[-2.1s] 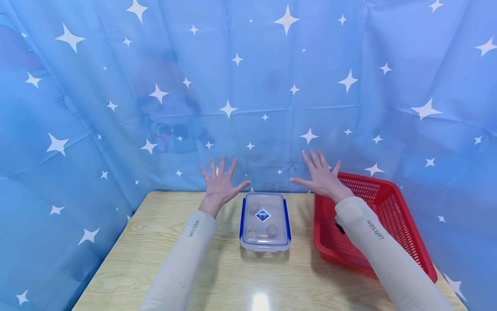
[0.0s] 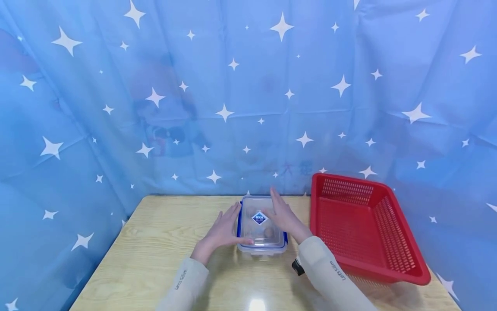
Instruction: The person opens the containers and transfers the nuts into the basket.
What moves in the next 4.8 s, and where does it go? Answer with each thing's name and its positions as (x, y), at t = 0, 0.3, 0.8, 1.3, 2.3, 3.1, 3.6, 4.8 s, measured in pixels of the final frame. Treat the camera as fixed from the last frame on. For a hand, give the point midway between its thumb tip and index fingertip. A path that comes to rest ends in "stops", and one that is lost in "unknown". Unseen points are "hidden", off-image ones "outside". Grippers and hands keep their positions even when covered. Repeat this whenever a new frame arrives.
right hand: (273, 198) (277, 204) (286, 208) (289, 213) (290, 215) (290, 212) (291, 213) (277, 221)

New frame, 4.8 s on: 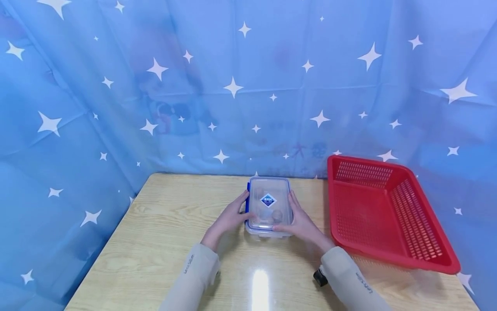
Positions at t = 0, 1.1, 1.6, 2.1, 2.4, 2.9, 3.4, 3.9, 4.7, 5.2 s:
clear plastic lid with blue seal: (269, 204) (269, 204) (269, 204) (269, 204) (269, 204) (270, 203) (269, 202) (269, 200) (259, 188) (250, 170)
left hand: (258, 202) (253, 202) (252, 201) (249, 206) (250, 204) (256, 203) (256, 202) (256, 200) (244, 186) (232, 172)

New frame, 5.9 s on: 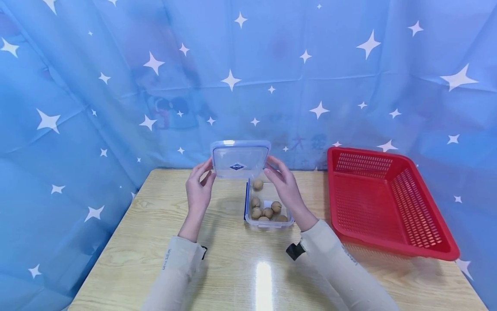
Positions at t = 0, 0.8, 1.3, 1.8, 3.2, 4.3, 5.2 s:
clear plastic lid with blue seal: (240, 160) (224, 177) (209, 185) (201, 195) (203, 207) stops
left hand: (219, 165) (202, 177) (189, 185) (184, 194) (192, 198) (253, 199) (259, 206)
right hand: (274, 162) (256, 181) (238, 194) (228, 203) (225, 207) (274, 188) (263, 196)

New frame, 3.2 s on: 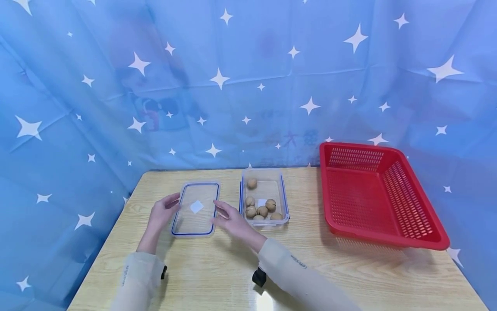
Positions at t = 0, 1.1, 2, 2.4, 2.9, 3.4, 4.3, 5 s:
walnut: (250, 201) (250, 201) (250, 201) (249, 202) (249, 201) (254, 184) (303, 141) (339, 147)
left hand: (184, 199) (247, 198) (252, 205) stops
right hand: (218, 208) (267, 186) (257, 195) (256, 200) (253, 199) (261, 183) (312, 140) (347, 145)

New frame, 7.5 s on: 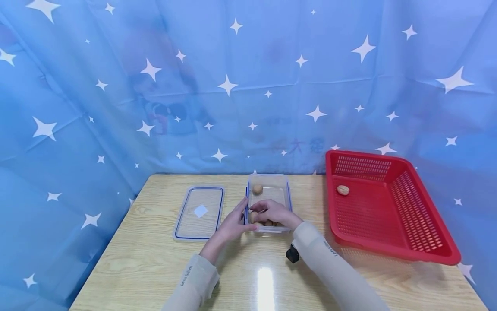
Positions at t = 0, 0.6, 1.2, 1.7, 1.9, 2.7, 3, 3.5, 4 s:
walnut: (254, 217) (254, 211) (254, 200) (274, 169) (287, 161) (350, 171) (356, 185) (353, 190) (354, 191)
right hand: (258, 213) (258, 209) (260, 200) (279, 170) (292, 162) (355, 170) (359, 185) (359, 189) (346, 154)

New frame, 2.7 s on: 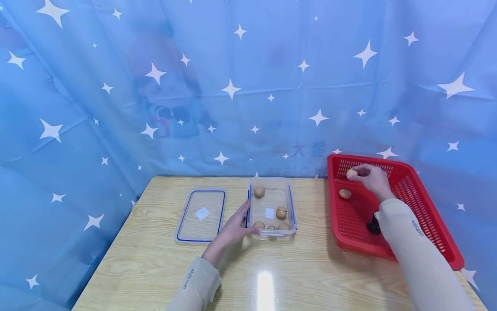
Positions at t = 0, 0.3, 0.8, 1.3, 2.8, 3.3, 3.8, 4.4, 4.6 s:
walnut: (352, 175) (358, 189) (355, 194) stops
walnut: (259, 226) (259, 226) (259, 226) (259, 226) hidden (257, 225) (257, 220) (269, 177) (287, 160)
right hand: (357, 173) (361, 189) (361, 192) (348, 158) (261, 220) (262, 227) (262, 220) (277, 177) (295, 160)

